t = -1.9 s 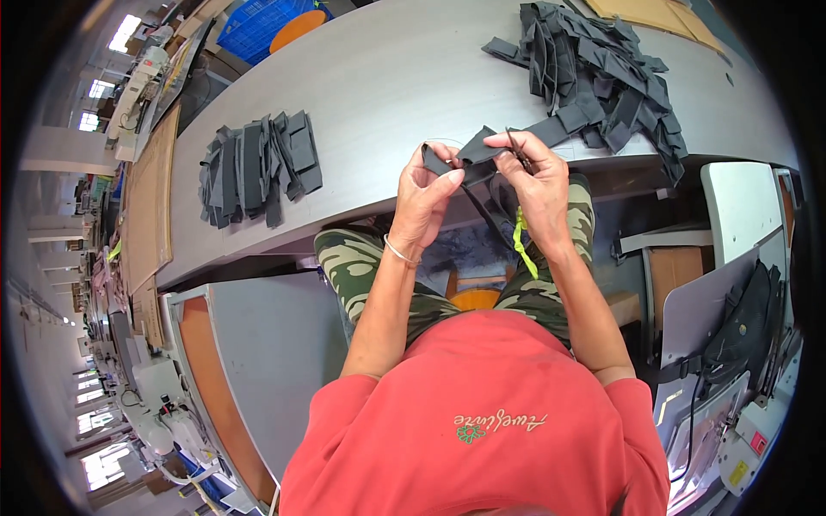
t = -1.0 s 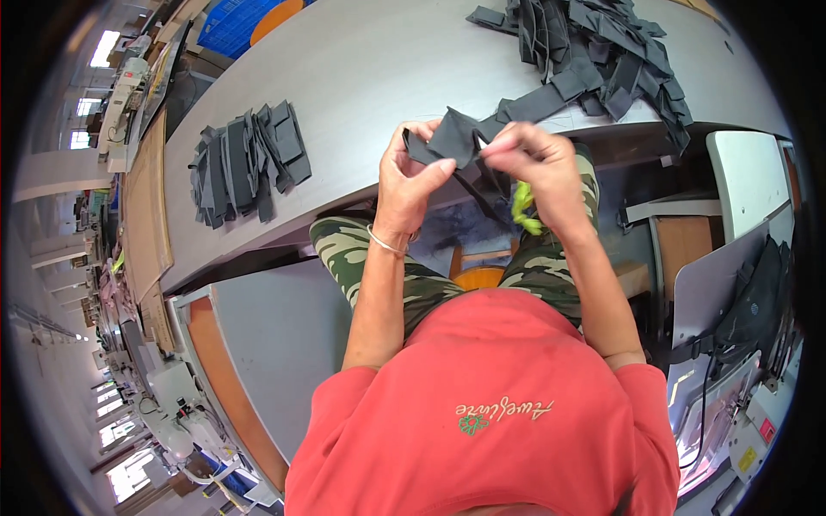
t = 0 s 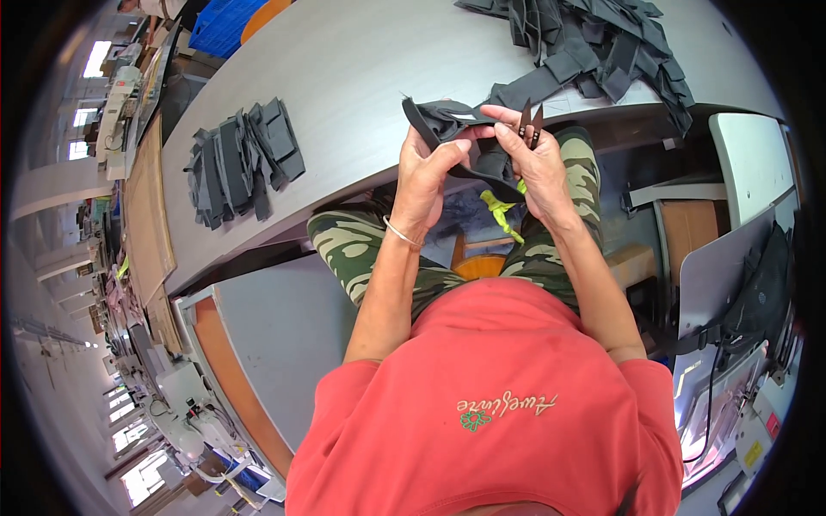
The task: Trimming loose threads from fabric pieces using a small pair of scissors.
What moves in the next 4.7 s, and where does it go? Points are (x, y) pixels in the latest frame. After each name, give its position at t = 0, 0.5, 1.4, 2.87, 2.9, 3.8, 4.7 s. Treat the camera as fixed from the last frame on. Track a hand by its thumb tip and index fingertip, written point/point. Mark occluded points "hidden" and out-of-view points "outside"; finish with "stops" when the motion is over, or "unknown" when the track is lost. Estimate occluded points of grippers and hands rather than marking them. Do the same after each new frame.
small black thread snips with yellow-green cord: (530, 129) (505, 141) (498, 119) (491, 124) (490, 124) (492, 118) (483, 130)
left hand: (464, 141)/(457, 112) (460, 142)/(446, 108) (451, 115)/(442, 101) (456, 117)/(444, 103) (455, 117)/(444, 104) (455, 117)/(444, 103) (457, 127)/(451, 107)
right hand: (496, 131)/(484, 117) (487, 148)/(481, 137) (502, 126)/(497, 109) (493, 125)/(488, 116) (493, 126)/(488, 117) (499, 122)/(495, 112) (492, 132)/(482, 121)

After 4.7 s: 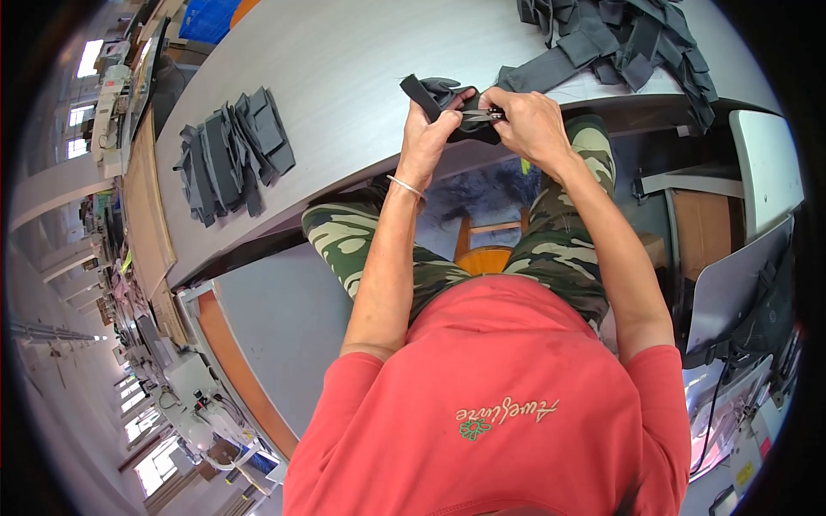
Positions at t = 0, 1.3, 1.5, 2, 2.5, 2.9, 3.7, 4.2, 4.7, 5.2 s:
small black thread snips with yellow-green cord: (487, 115) (494, 112) (494, 111) (497, 114) (494, 113) (487, 113) (533, 96) (549, 107) (565, 112) (618, 135)
dark gray fabric strip: (452, 106) (459, 108) (458, 108) (459, 108) (458, 108) (456, 109) (452, 121) (242, 132) (225, 158) (225, 158)
left hand: (457, 113)/(450, 90) (460, 115)/(455, 90) (459, 112)/(452, 89) (457, 112)/(456, 92) (455, 112)/(454, 87) (458, 115)/(451, 90) (462, 147)/(454, 121) (244, 117)/(198, 115) (296, 91)/(282, 75) (531, 106)/(517, 66)
right hand: (497, 117)/(485, 105) (503, 114)/(497, 102) (502, 113)/(497, 103) (502, 113)/(498, 104) (500, 109)/(489, 103) (495, 111)/(483, 109) (528, 98)/(520, 83) (542, 108)/(537, 95) (554, 101)/(544, 86) (610, 129)/(604, 113)

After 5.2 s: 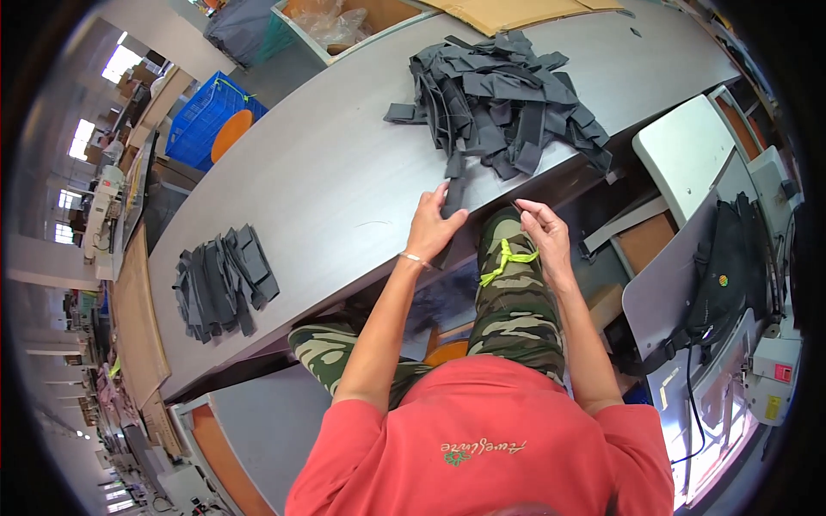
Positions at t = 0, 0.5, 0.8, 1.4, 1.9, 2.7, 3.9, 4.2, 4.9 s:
small black thread snips with yellow-green cord: (529, 215) (453, 211) (430, 215) (426, 224) (430, 213) (435, 207) (438, 209) (428, 218) (422, 227)
dark gray fabric strip: (453, 196) (384, 244) (377, 259) (377, 262) (367, 262) (371, 263) (350, 230) (338, 242) (333, 251)
left hand: (459, 216)/(442, 186) (389, 241)/(402, 216) (386, 251)/(399, 225) (384, 246)/(405, 241) (393, 257)/(403, 249) (360, 245)/(399, 244) (377, 256)/(386, 222) (386, 261)/(379, 211) (371, 250)/(361, 219)
right hand: (520, 214)/(515, 202) (449, 217)/(442, 199) (427, 222)/(418, 208) (424, 230)/(417, 221) (424, 225)/(419, 207) (427, 212)/(422, 195) (418, 221)/(423, 226) (408, 227)/(408, 236) (411, 238)/(405, 217)

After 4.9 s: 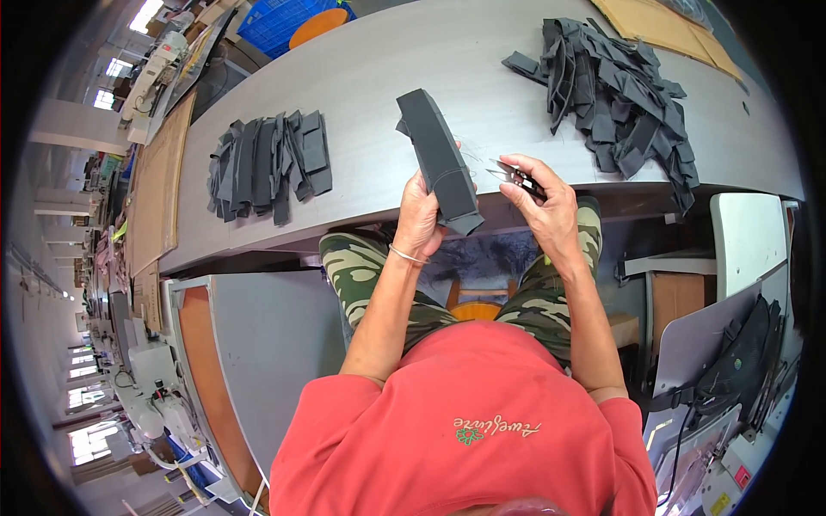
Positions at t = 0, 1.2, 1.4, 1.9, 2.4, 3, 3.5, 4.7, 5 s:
small black thread snips with yellow-green cord: (519, 178) (504, 187) (514, 185) (518, 192) (496, 206) (509, 212) (536, 181) (533, 188) (512, 200)
dark gray fabric strip: (439, 161) (457, 170) (460, 170) (463, 170) (452, 161) (460, 178) (487, 211) (487, 192) (489, 191)
left hand: (458, 179)/(454, 145) (471, 187)/(474, 158) (475, 192)/(475, 159) (479, 194)/(481, 164) (474, 185)/(474, 172) (470, 179)/(474, 177) (499, 238)/(497, 216) (475, 198)/(483, 190) (478, 200)/(485, 193)
right hand: (505, 184)/(506, 161) (501, 193)/(494, 180) (507, 187)/(500, 176) (511, 194)/(503, 181) (488, 212)/(478, 194) (480, 235)/(483, 183) (511, 178)/(513, 183) (527, 196)/(526, 172) (515, 207)/(509, 192)

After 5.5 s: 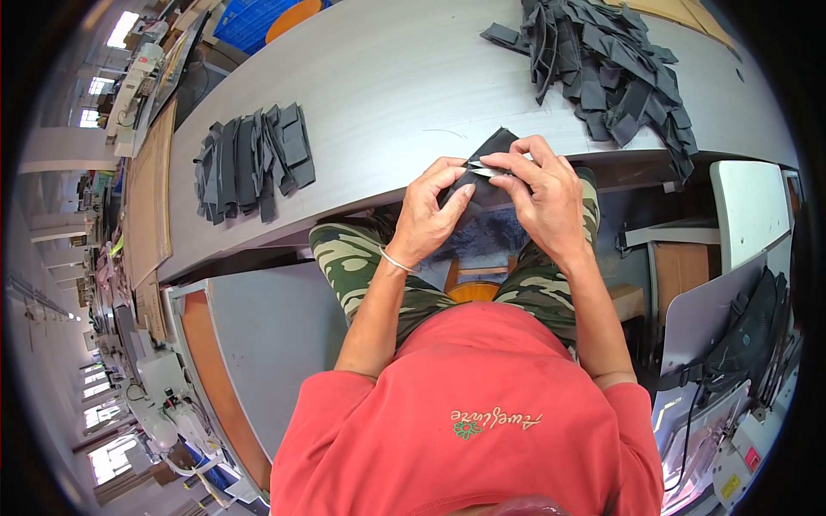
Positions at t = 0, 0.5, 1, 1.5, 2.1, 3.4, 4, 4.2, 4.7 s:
small black thread snips with yellow-green cord: (493, 172) (526, 159) (540, 147) (505, 173) (480, 170) (495, 186) (503, 184) (499, 193) (494, 183)
dark gray fabric strip: (480, 174) (482, 175) (488, 173) (459, 144) (444, 143) (484, 162) stops
left hand: (471, 189)/(473, 177) (474, 193)/(477, 182) (473, 195)/(473, 183) (447, 172)/(433, 166) (432, 185)/(424, 184) (446, 201)/(446, 199) (452, 200)/(452, 198) stops
right hand: (496, 178)/(493, 162) (520, 168)/(517, 147) (531, 154)/(531, 137) (479, 165)/(484, 154) (477, 178)/(476, 157) (496, 193)/(499, 176) (498, 193)/(504, 181) (490, 195)/(498, 186) (483, 187)/(493, 178)

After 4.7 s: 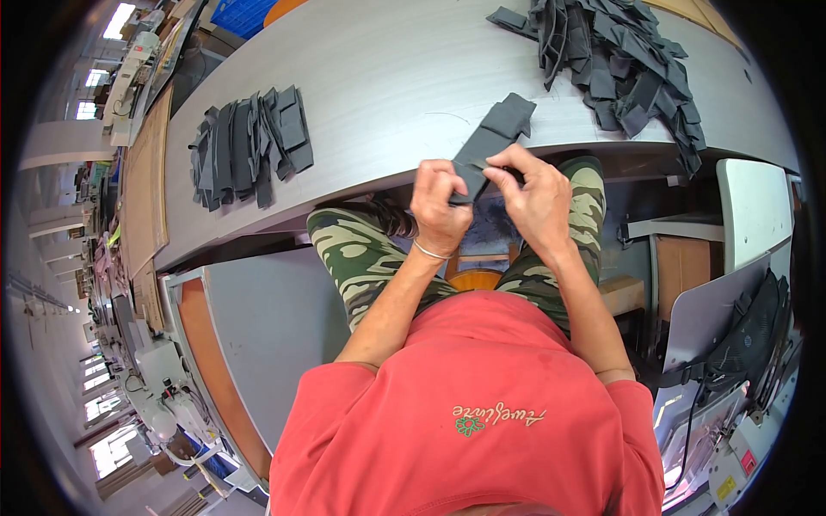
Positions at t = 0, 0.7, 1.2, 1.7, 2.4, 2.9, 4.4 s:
small black thread snips with yellow-green cord: (501, 169) (494, 193) (510, 149) (501, 167) (492, 168) (518, 151) (510, 144)
dark gray fabric strip: (489, 146) (454, 141) (483, 142) (476, 132) (435, 115) (441, 120) (445, 220)
left hand: (455, 183)/(457, 186) (438, 151)/(468, 156) (464, 145)/(476, 152) (484, 176)/(473, 154) (451, 129)/(437, 122) (443, 128)/(446, 120) (457, 153)/(466, 146)
right hand: (488, 173)/(499, 163) (499, 202)/(482, 185) (488, 155)/(489, 146) (486, 168)/(486, 164) (494, 174)/(492, 156) (500, 164)/(500, 144) (509, 150)/(502, 129)

